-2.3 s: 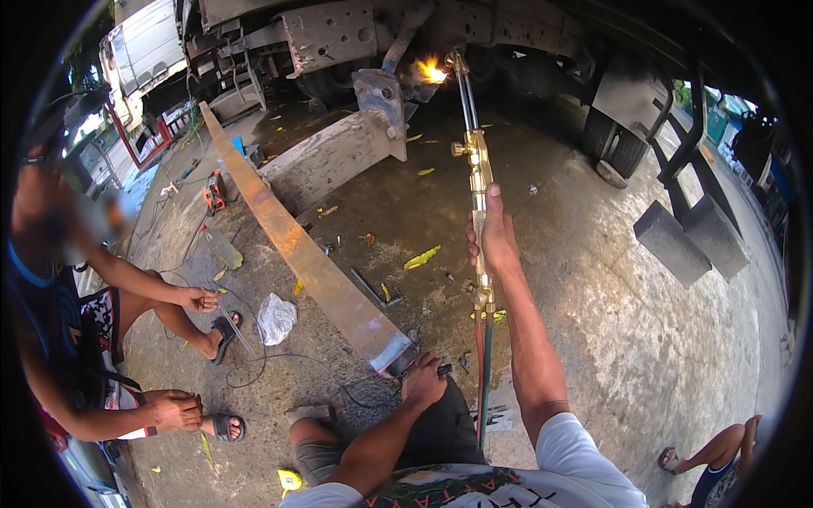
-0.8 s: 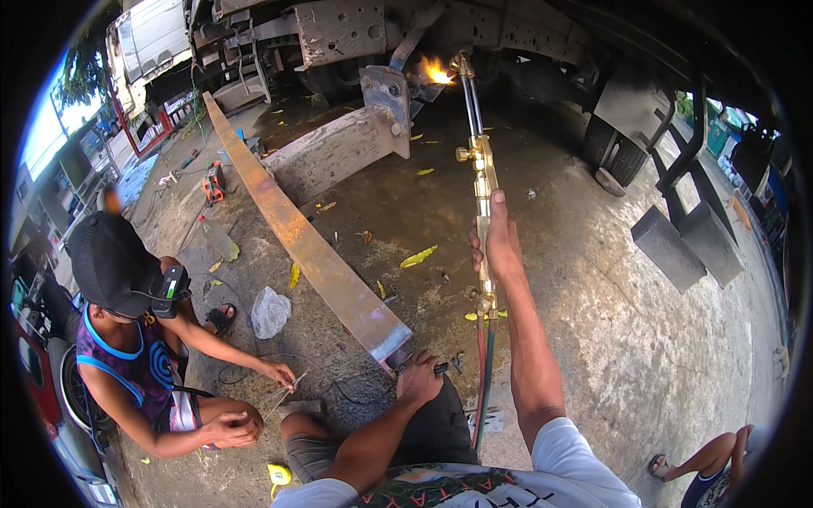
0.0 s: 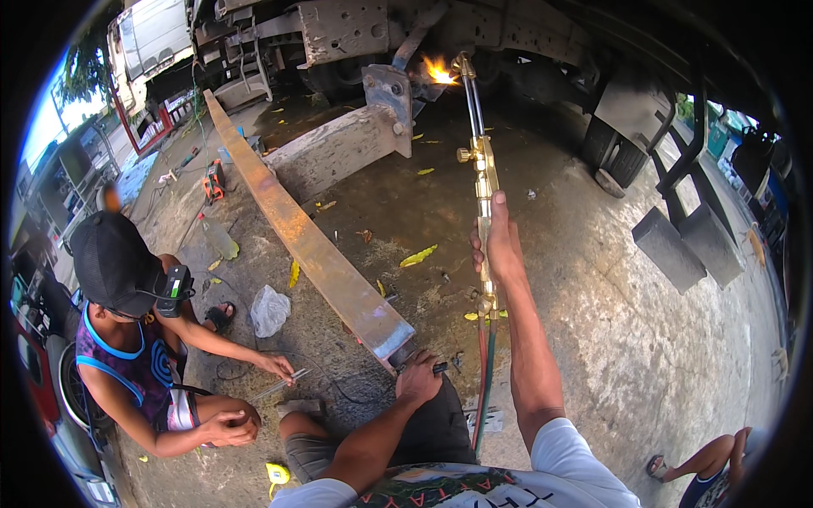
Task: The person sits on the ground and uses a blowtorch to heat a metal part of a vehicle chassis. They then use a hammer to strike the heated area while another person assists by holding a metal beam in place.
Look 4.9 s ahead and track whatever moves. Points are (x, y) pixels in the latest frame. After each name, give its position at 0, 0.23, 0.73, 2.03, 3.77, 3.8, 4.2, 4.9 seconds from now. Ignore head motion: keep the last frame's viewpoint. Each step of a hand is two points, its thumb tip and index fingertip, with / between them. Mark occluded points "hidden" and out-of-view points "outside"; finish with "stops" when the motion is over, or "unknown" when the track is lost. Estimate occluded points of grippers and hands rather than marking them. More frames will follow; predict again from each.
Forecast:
brass cutting torch: (485, 183) (485, 180) (485, 182) (473, 175) (468, 184) (469, 184) (471, 176) (464, 178)
right hand: (501, 190)/(476, 227) (501, 188)/(477, 224) (500, 188)/(477, 225) (487, 183)/(464, 221) (484, 191)/(455, 225) (484, 190)/(455, 225) (487, 185)/(456, 218) (477, 187)/(450, 221)

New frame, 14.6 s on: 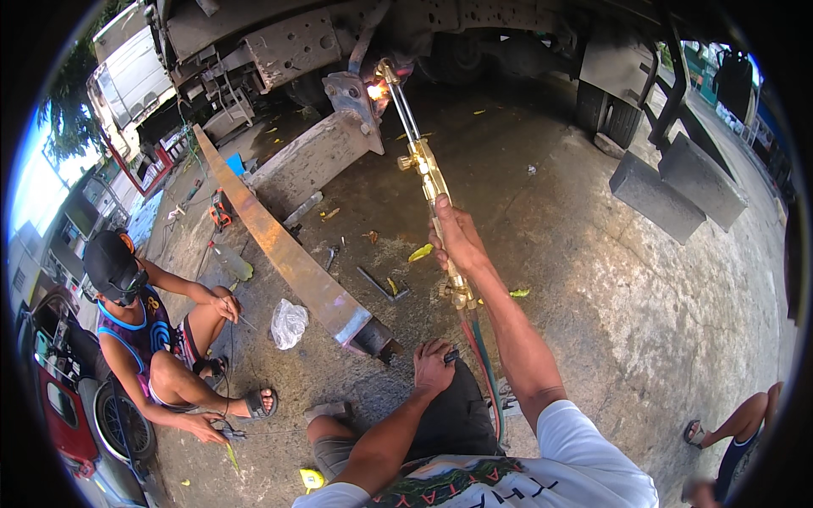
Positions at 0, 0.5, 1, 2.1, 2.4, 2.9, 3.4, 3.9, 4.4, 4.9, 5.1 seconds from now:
brass cutting torch: (432, 184) (437, 177) (432, 180) (439, 172) (441, 174) (438, 170) (440, 168) (437, 170) (439, 174) (438, 165) (439, 164)
right hand: (441, 195)/(432, 229) (445, 189)/(435, 222) (441, 193)/(433, 226) (446, 184)/(437, 218) (446, 186)/(441, 222) (444, 181)/(438, 216) (448, 179)/(437, 213) (447, 180)/(436, 215) (449, 185)/(439, 220) (446, 174)/(436, 208) (446, 172)/(436, 206)

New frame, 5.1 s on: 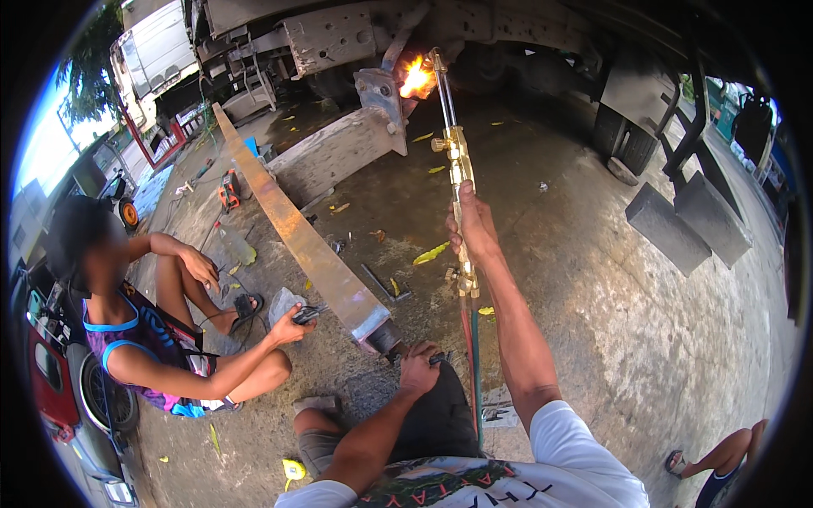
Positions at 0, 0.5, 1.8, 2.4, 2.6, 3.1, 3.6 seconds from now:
brass cutting torch: (460, 171) (464, 169) (477, 170) (480, 174) (477, 175) (483, 174) (482, 169)
right hand: (467, 181)/(452, 213) (469, 177)/(458, 211) (480, 178)/(471, 212) (483, 182)/(472, 217) (481, 183)/(472, 219) (488, 181)/(473, 214) (487, 177)/(473, 210)

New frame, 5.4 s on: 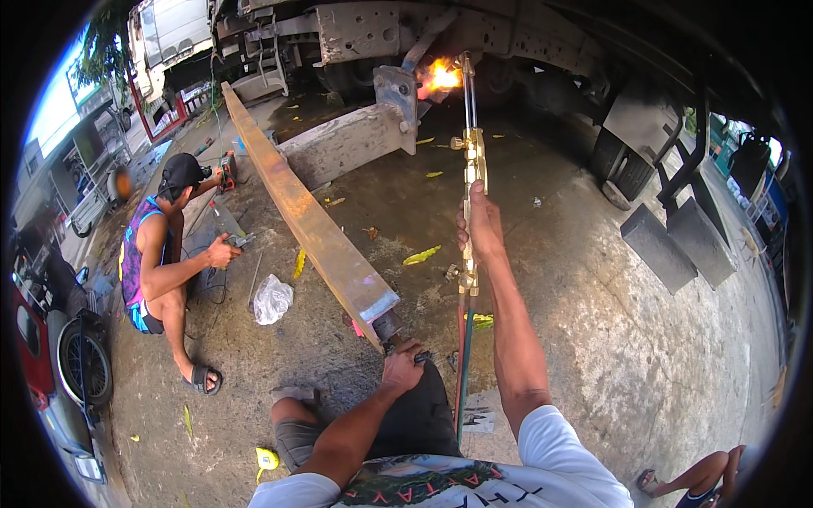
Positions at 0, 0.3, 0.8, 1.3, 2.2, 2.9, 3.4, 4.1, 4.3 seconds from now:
brass cutting torch: (475, 174) (473, 169) (474, 169) (474, 170) (487, 182) (498, 187) (493, 189) (506, 197) (526, 248)
small black hand tool: (420, 357) (422, 353) (426, 353) (428, 352) (434, 353) (446, 296) (450, 289) (470, 296) (487, 332)
left hand: (420, 359)/(421, 346) (421, 356)/(423, 343) (425, 355)/(426, 342) (427, 358)/(429, 345) (434, 358)/(433, 344) (463, 288)/(477, 293) (468, 282)/(471, 292) (484, 290)/(494, 316) (502, 340)/(498, 342)
right hand: (479, 179)/(462, 209) (476, 176)/(463, 208) (479, 175)/(462, 205) (480, 175)/(462, 206) (492, 186)/(477, 219) (503, 194)/(483, 224) (508, 194)/(481, 223) (539, 200)/(496, 222) (569, 240)/(517, 259)

